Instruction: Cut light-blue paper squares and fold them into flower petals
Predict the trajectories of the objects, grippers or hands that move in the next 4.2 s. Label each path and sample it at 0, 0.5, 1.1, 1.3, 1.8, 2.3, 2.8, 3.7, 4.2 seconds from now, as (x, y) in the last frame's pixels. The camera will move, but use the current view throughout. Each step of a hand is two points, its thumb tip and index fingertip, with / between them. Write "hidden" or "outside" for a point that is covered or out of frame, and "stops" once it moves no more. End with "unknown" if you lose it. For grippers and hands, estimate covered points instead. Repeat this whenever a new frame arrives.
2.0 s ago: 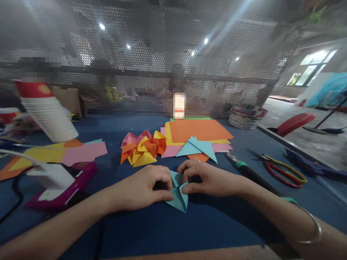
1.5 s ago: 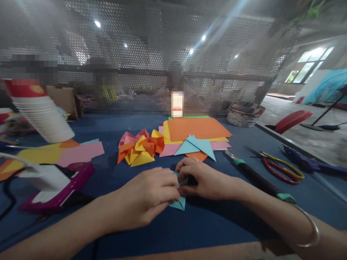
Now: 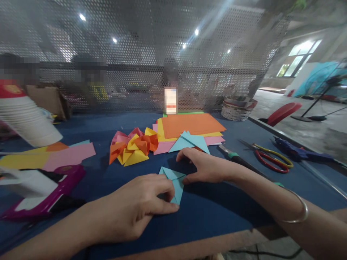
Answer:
small light-blue folded paper petal: (175, 183) (175, 184) (175, 184) (174, 184) (171, 184) (166, 187) (170, 186) (158, 194) (158, 181)
left hand: (152, 206)/(180, 215) (152, 206)/(180, 216) (153, 207)/(179, 218) (152, 207)/(182, 215) (151, 203)/(169, 218) (143, 184)/(153, 198) (172, 184)/(177, 160) (160, 178)/(160, 175) (160, 162)/(159, 158)
right hand: (184, 183)/(177, 163) (183, 187)/(176, 161) (188, 173)/(179, 162) (183, 183)/(176, 165) (176, 208)/(177, 182) (177, 210)/(177, 181) (177, 210)/(178, 180) (177, 205)/(176, 180) (168, 191)/(174, 187)

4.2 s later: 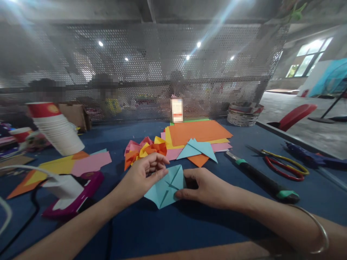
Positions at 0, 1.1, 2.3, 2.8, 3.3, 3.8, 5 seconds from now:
small light-blue folded paper petal: (167, 186) (170, 180) (174, 163) (177, 164) (179, 165) (180, 168) (180, 172)
left hand: (169, 169)/(168, 165) (168, 166)/(163, 176) (170, 170)/(168, 173) (171, 169)/(168, 170) (166, 169)/(172, 161) (167, 172)/(170, 155) (167, 170)/(176, 171)
right hand: (177, 197)/(182, 193) (179, 182)/(187, 187) (182, 171)/(187, 177) (179, 173)/(182, 176) (179, 172)/(188, 179) (181, 174)/(184, 177) (181, 177)/(182, 178)

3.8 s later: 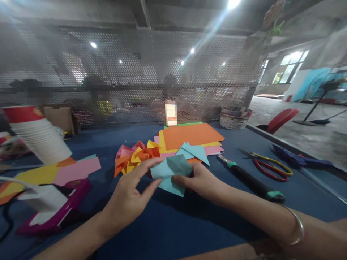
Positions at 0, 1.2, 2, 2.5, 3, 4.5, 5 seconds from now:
small light-blue folded paper petal: (172, 173) (172, 177) (171, 190) (166, 183) (171, 177) (157, 185) (161, 191)
left hand: (159, 177)/(162, 160) (159, 176)/(168, 177) (159, 183)/(169, 185) (158, 176)/(161, 176) (170, 180)/(165, 186) (169, 179)/(167, 179) (169, 190)/(170, 187)
right hand: (173, 179)/(176, 181) (173, 182)/(174, 183) (173, 187)/(168, 189) (170, 195)/(167, 181) (173, 177)/(172, 177) (167, 194)/(166, 195) (171, 188)/(168, 174)

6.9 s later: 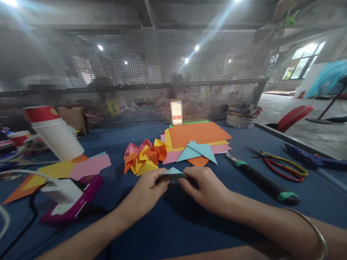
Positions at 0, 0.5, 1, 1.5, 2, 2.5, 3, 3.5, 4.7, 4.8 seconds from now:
small light-blue folded paper petal: (173, 175) (174, 173) (171, 178) (173, 171) (173, 166) (167, 161) (143, 167) stops
light-blue creased paper square: (203, 150) (203, 150) (203, 150) (203, 150) (203, 150) (203, 150) (203, 150) (202, 150) (179, 180) (179, 179)
left hand: (171, 178)/(168, 188) (169, 174)/(166, 186) (174, 180)/(170, 191) (169, 170)/(163, 185) (167, 165)/(161, 184) (188, 213)/(165, 224) (184, 209)/(163, 221) (185, 195)/(180, 203) (175, 170)/(169, 181) (174, 169)/(168, 180)
right hand: (182, 180)/(190, 188) (182, 175)/(191, 184) (179, 183)/(191, 189) (182, 175)/(192, 185) (186, 170)/(186, 179) (180, 166)/(182, 176) (171, 150)/(174, 157) (206, 150)/(209, 148) (184, 183)/(181, 173) (183, 199)/(177, 169)

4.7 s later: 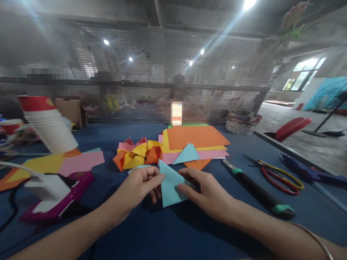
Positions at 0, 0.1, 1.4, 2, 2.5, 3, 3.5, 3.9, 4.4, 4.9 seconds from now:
light-blue creased paper square: (173, 185) (173, 184) (169, 190) (164, 202) (174, 204) (172, 188) (173, 196) (168, 189) (163, 193) (159, 192)
red and yellow handled scissors: (278, 176) (278, 176) (278, 176) (278, 176) (278, 176) (278, 176) (278, 176) (278, 176) (272, 172) (263, 156)
left hand: (170, 173)/(163, 185) (169, 172)/(162, 183) (173, 180)/(172, 176) (175, 182)/(175, 178) (174, 214)/(182, 187) (168, 192)/(160, 207) (177, 187)/(174, 197) (170, 172)/(172, 178) (166, 171)/(168, 174) (166, 172)/(167, 165)
right hand: (179, 188)/(176, 177) (176, 206)/(173, 172) (180, 188)/(176, 184) (185, 203)/(166, 203) (191, 200)/(178, 207) (185, 192)/(183, 193) (181, 189)/(184, 198) (206, 181)/(208, 189) (287, 179)/(279, 177) (258, 164)/(250, 147)

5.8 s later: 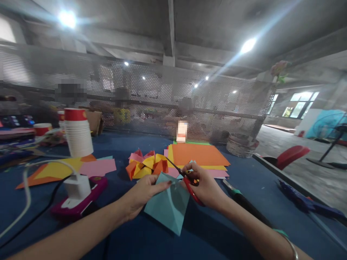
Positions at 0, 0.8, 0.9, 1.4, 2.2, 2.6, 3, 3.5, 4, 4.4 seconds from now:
light-blue creased paper square: (169, 202) (167, 206) (167, 205) (161, 187) (157, 186) (156, 189) (155, 186) (155, 183) (156, 186) (157, 189)
red and yellow handled scissors: (187, 180) (186, 180) (187, 179) (195, 172) (191, 183) (190, 185) (190, 185) (191, 183) (191, 183) (190, 186)
left hand: (176, 182)/(176, 187) (176, 185)/(174, 192) (175, 183)/(173, 190) (166, 169)/(164, 175) (163, 168)/(162, 173) (165, 170)/(166, 174) (163, 168)/(164, 170) (161, 166)/(161, 169) (164, 169)/(163, 172) (165, 172)/(162, 177)
right hand: (181, 183)/(182, 174) (181, 185)/(180, 176) (183, 182)/(182, 174) (185, 177)/(187, 169) (179, 195)/(187, 180) (178, 198)/(186, 182) (178, 198)/(186, 182) (178, 195)/(186, 181) (178, 194)/(186, 178) (177, 198)/(186, 182)

